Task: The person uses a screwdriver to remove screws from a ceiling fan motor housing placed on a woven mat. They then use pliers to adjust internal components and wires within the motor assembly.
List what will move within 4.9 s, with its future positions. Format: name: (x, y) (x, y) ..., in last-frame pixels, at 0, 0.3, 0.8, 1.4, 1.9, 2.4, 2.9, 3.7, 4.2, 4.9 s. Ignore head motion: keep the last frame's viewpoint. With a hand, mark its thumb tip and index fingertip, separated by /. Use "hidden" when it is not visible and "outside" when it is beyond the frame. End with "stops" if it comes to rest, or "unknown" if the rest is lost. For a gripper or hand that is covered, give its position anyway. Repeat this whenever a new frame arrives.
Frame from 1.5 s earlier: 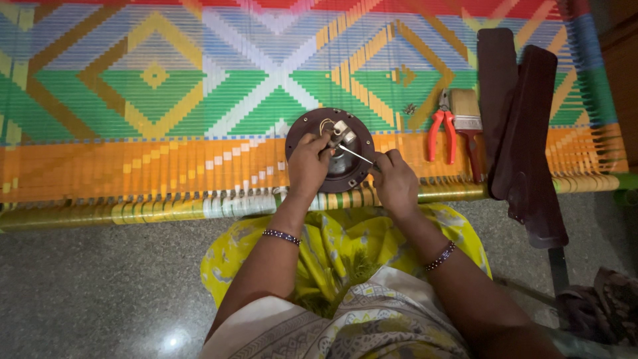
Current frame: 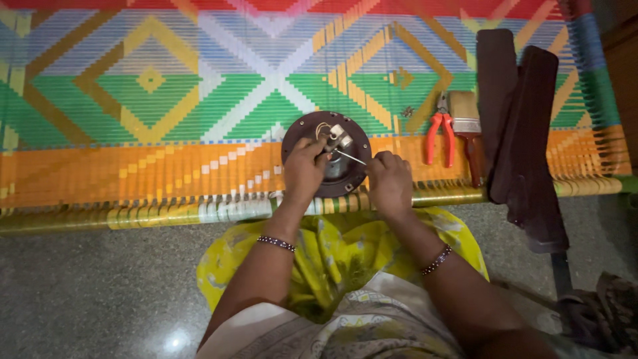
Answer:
screwdriver with dark handle: (364, 164) (363, 164) (360, 164) (377, 155) (367, 162) (366, 161) (366, 157) (369, 154) (358, 148) (355, 146)
left hand: (328, 155)/(325, 136) (327, 156)/(325, 137) (326, 155)/(325, 138) (327, 157)/(326, 134) (328, 155)/(326, 135) (327, 155)/(326, 135) (327, 156)/(326, 135) (327, 157)/(326, 136) (325, 159)/(312, 120) (326, 163)/(315, 132)
right hand: (368, 171)/(369, 169) (367, 170)/(368, 165) (361, 170)/(364, 166) (385, 166)/(381, 156) (375, 171)/(371, 160) (373, 170)/(368, 158) (379, 164)/(370, 155) (384, 160)/(378, 154) (343, 152)/(344, 159) (339, 150)/(342, 158)

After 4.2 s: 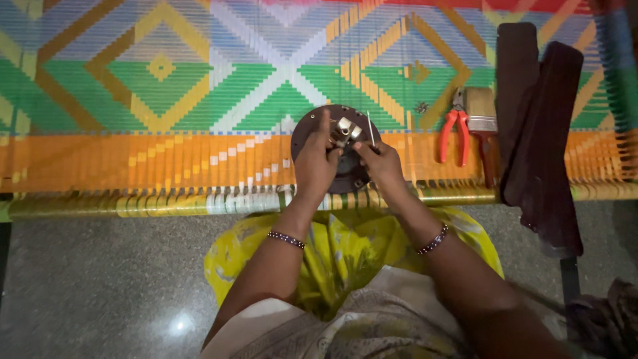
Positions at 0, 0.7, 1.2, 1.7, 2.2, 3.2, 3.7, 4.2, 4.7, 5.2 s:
screwdriver with dark handle: (373, 141) (370, 138) (368, 143) (366, 145) (388, 130) (381, 156) (381, 155) (381, 156) (386, 147) (384, 150)
left hand: (338, 151)/(326, 110) (339, 156)/(329, 122) (340, 154)/(329, 123) (341, 155)/(330, 123) (341, 155)/(329, 123) (338, 153)/(326, 132) (338, 153)/(327, 132) (339, 153)/(327, 133) (338, 153)/(325, 134) (342, 157)/(328, 130)
right hand: (357, 144)/(357, 152) (352, 142)/(355, 151) (354, 147)/(355, 148) (355, 148)/(357, 142) (386, 145)/(386, 129) (392, 163)/(383, 154) (392, 162)/(382, 154) (392, 166)/(381, 154) (394, 151)/(388, 142) (390, 156)/(392, 148)

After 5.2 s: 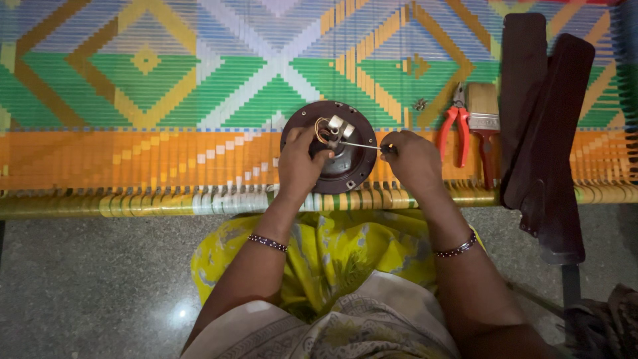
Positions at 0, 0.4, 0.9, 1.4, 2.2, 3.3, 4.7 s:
screwdriver with dark handle: (377, 148) (376, 146) (376, 144) (376, 143) (380, 143) (366, 134) (364, 138)
right hand: (383, 154)/(385, 146) (378, 150)/(383, 143) (381, 146)/(383, 141) (381, 149)/(384, 140) (389, 144)/(390, 139) (344, 141)/(344, 146) (344, 145)/(343, 143)

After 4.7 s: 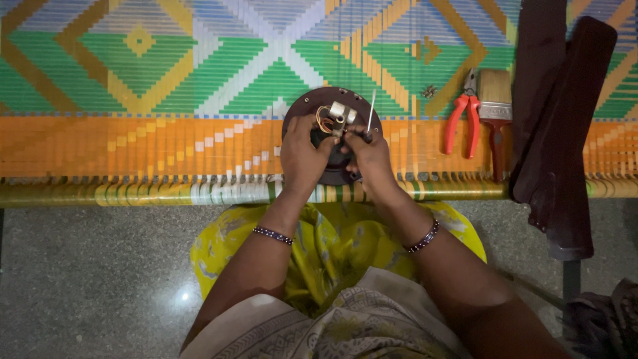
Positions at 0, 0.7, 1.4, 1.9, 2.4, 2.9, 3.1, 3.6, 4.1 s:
screwdriver with dark handle: (369, 127) (369, 127) (370, 127) (368, 129) (369, 125) (349, 129) (345, 134) (370, 128) (443, 109)
right hand: (349, 134)/(347, 132) (345, 133)/(345, 135) (347, 133)/(347, 135) (343, 136)/(347, 132) (344, 132)/(346, 130) (345, 137)/(350, 128) (346, 137)/(349, 126) (365, 132)/(373, 127) (425, 128)/(429, 122)

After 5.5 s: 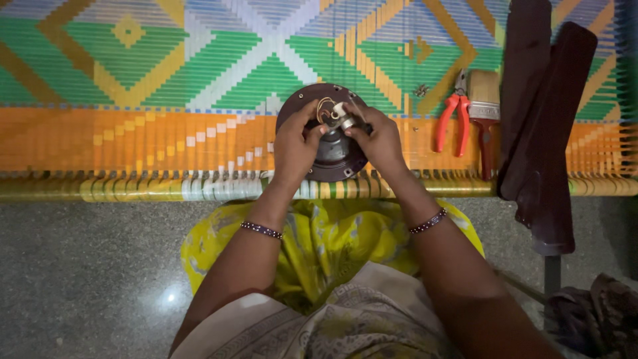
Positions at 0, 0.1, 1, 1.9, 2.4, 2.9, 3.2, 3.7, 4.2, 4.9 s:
screwdriver with dark handle: (362, 118) (364, 117) (366, 112) (363, 110) (369, 108) (366, 105) (367, 103) (364, 103) stops
left hand: (325, 128)/(315, 101) (326, 128)/(315, 100) (324, 129)/(327, 109) (336, 106)/(332, 86) (340, 108)/(346, 96) (333, 103)/(336, 96) (335, 101)/(336, 100) (331, 99)/(332, 97) (338, 99)/(336, 99) (332, 99)/(333, 105)
right hand: (347, 133)/(347, 104) (346, 132)/(347, 108) (346, 130)/(351, 113) (349, 131)/(353, 116) (349, 128)/(349, 114) (347, 120)/(346, 106) (347, 113)/(346, 108) (344, 115)/(346, 107) (343, 118)/(346, 104) (338, 112)/(345, 108)

